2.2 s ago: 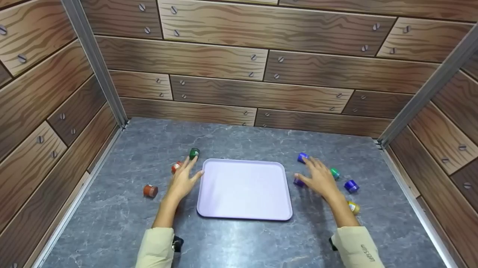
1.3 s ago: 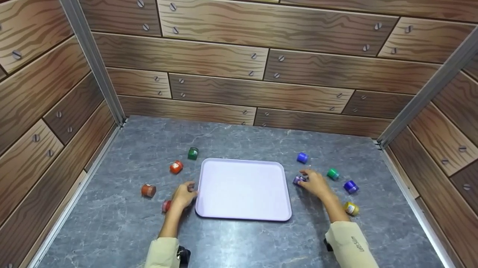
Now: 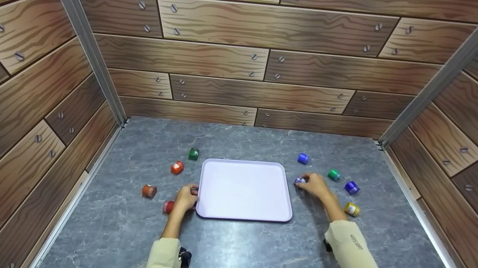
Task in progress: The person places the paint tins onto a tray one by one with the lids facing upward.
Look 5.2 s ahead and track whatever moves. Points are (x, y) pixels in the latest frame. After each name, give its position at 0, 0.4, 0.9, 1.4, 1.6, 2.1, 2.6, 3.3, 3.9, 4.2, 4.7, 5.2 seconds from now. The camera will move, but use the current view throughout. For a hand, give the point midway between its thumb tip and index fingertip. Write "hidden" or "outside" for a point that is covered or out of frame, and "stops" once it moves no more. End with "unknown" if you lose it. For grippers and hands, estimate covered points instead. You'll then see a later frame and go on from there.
purple paint tin: (300, 182) (300, 181) (298, 181) (296, 183) (295, 183) (290, 185) (284, 187) (277, 191) (275, 197) (275, 198) (278, 201) (279, 202)
right hand: (304, 184) (304, 184) (302, 183) (299, 185) (298, 186) (294, 187) (288, 190) (283, 194) (282, 200) (281, 201) (283, 204) (284, 205)

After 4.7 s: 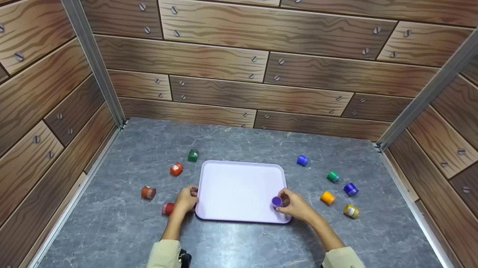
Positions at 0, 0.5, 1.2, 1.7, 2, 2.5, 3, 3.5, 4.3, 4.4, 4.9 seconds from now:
right hand: (283, 206) (283, 207) (302, 192) (326, 189) (336, 197) (334, 198) (328, 198) (326, 198) (326, 198) (326, 198) (324, 194)

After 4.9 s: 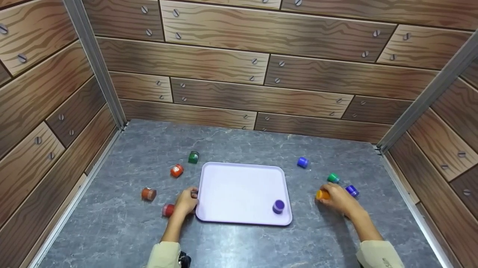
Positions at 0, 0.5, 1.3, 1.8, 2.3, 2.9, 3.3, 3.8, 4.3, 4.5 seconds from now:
orange paint tin: (323, 195) (317, 192) (302, 191) (292, 194) (283, 197) (272, 199) (266, 201) (262, 204) stops
right hand: (325, 196) (319, 193) (305, 193) (296, 197) (287, 199) (277, 200) (271, 203) (268, 206) stops

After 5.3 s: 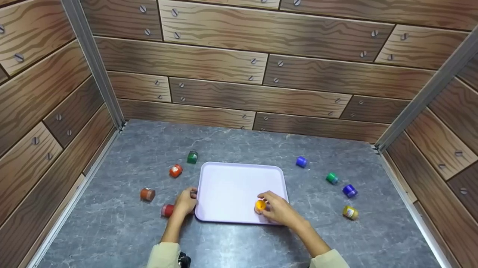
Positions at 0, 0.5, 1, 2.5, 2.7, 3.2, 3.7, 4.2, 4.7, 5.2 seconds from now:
mustard yellow paint tin: (350, 213) (350, 213) (350, 213) (348, 214) (349, 215) (350, 215) (345, 209) (342, 205) stops
right hand: (266, 205) (283, 195) (313, 190) (352, 206) (355, 209) (354, 215) (349, 209) (347, 206) stops

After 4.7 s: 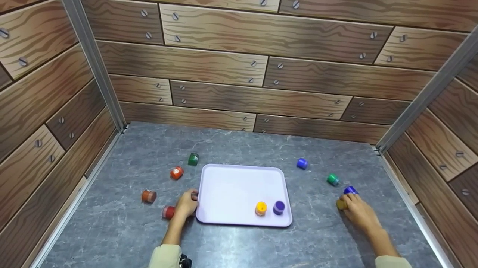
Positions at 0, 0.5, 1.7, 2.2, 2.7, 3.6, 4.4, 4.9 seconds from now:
mustard yellow paint tin: (341, 204) (340, 204) (318, 193) (306, 191) (294, 192) (272, 198) (253, 203) (246, 204)
right hand: (346, 205) (345, 206) (321, 196) (310, 194) (299, 195) (278, 200) (260, 205) (252, 207)

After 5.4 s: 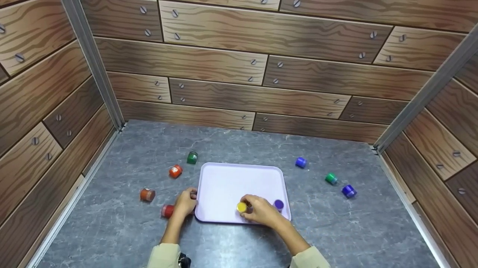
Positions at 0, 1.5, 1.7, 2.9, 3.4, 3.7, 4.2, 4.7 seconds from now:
right hand: (248, 210) (275, 190) (291, 184) (352, 188) (354, 192) (354, 191) (356, 191) (356, 195)

